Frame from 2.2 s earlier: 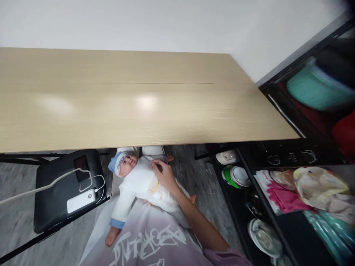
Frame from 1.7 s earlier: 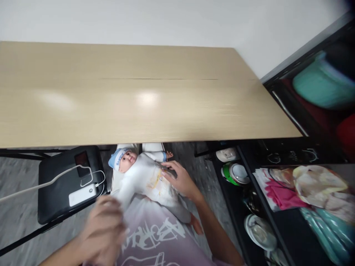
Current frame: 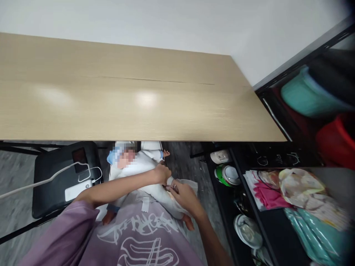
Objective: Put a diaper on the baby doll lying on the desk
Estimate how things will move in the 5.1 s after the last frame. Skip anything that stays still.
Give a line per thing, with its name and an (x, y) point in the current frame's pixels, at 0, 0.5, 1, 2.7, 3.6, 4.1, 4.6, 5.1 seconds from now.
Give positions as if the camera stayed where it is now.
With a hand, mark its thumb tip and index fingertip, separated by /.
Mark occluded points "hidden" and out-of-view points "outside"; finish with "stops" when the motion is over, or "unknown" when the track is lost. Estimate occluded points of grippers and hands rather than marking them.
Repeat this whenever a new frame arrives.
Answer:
baby doll in white outfit: (141, 173) (140, 175) (132, 180) (131, 181) (130, 186) (145, 190) (155, 151) (145, 111)
white disposable diaper: (175, 189) hidden hidden hidden (154, 166) stops
left hand: (166, 185)/(167, 175) (168, 182)/(166, 173) (158, 192)/(161, 177) (158, 199)/(160, 184) (107, 192)/(104, 186) (114, 193)/(110, 177) (126, 142)/(126, 130) (125, 103)/(116, 99)

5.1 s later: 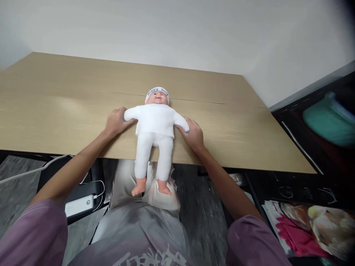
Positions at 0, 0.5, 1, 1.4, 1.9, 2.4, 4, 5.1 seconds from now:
baby doll in white outfit: (156, 129) (155, 103) (156, 92) (156, 92) (156, 89) stops
white disposable diaper: (162, 194) (162, 194) (162, 194) (162, 194) (162, 194) (162, 184) (154, 180) (152, 157)
left hand: (136, 119)/(127, 115) (138, 99)/(131, 95) (139, 92)/(131, 85) (134, 93)/(130, 84) (132, 124)/(132, 119) (163, 181)/(159, 184) unknown
right hand: (177, 125)/(181, 118) (172, 102)/(176, 97) (174, 95)/(179, 89) (178, 97)/(181, 88) (183, 131)/(182, 121) (169, 181)/(172, 177) (147, 159)/(147, 144) (149, 152)/(146, 138)

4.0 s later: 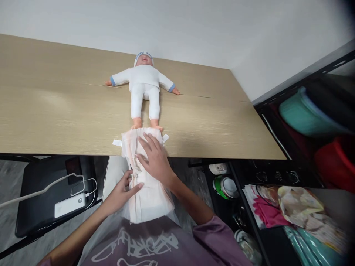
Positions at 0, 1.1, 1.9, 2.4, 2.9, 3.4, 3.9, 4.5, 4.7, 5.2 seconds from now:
baby doll in white outfit: (145, 83) (145, 81) (140, 72) (143, 71) (143, 81) stops
white disposable diaper: (145, 176) (144, 155) (145, 124) (145, 121) (145, 117) (143, 115) (144, 111) (144, 96) (144, 100) (144, 106)
right hand: (138, 155)/(138, 140) (140, 148)/(137, 134) (135, 101)/(137, 97) unknown

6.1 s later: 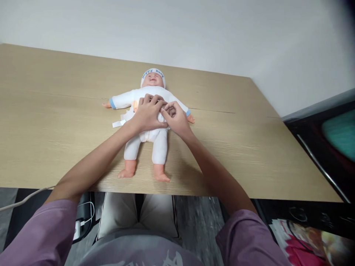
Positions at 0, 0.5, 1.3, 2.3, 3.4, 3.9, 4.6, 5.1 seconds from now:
left hand: (166, 124)/(167, 107) (138, 109)/(137, 104) (127, 117)/(121, 115) unknown
right hand: (159, 108)/(163, 111) (167, 111)/(159, 97) (141, 109)/(136, 102) (140, 105)/(136, 95) (155, 141)/(155, 139) (152, 139)/(151, 138) (153, 137)/(159, 136) (154, 133)/(158, 138)

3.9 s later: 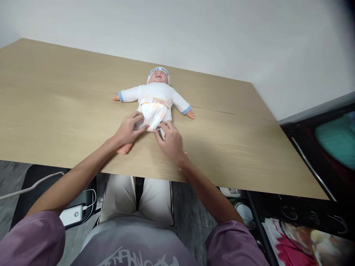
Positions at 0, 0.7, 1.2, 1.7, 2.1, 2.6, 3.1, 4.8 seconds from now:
baby doll in white outfit: (156, 102) (156, 102) (156, 102) (156, 102) (155, 104) (164, 220) (144, 227) (143, 216)
white disposable diaper: (154, 114) (153, 117) (154, 116) (154, 116) (154, 116) (180, 245) (160, 236) (172, 243)
left hand: (149, 126)/(144, 126) (149, 127)/(142, 120) (148, 119)/(147, 121) (131, 109)/(130, 108) (140, 101)/(133, 95) (116, 234)/(114, 221) (112, 253)/(104, 242) (172, 235)/(170, 215)
right hand: (156, 130)/(155, 129) (157, 128)/(163, 128) (159, 125)/(161, 130) (182, 125)/(183, 121) (176, 105)/(180, 103) (188, 181)/(182, 169) (160, 195)/(157, 186) (172, 248)/(180, 256)

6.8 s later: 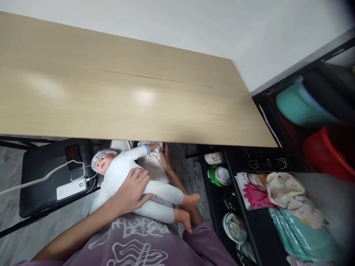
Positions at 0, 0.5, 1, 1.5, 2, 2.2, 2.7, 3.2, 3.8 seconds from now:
baby doll in white outfit: (128, 182) (129, 182) (128, 183) (129, 182) (128, 187) (126, 193) (149, 159) (147, 141) (144, 97)
white disposable diaper: (155, 163) (156, 163) (157, 164) (152, 150) stops
left hand: (155, 193)/(151, 183) (159, 193)/(152, 185) (158, 194)/(152, 185) (159, 198)/(154, 186) (107, 196)/(102, 190) (108, 207)/(103, 192) (118, 155)/(112, 141) (120, 129)/(109, 119) (123, 89)/(114, 81)

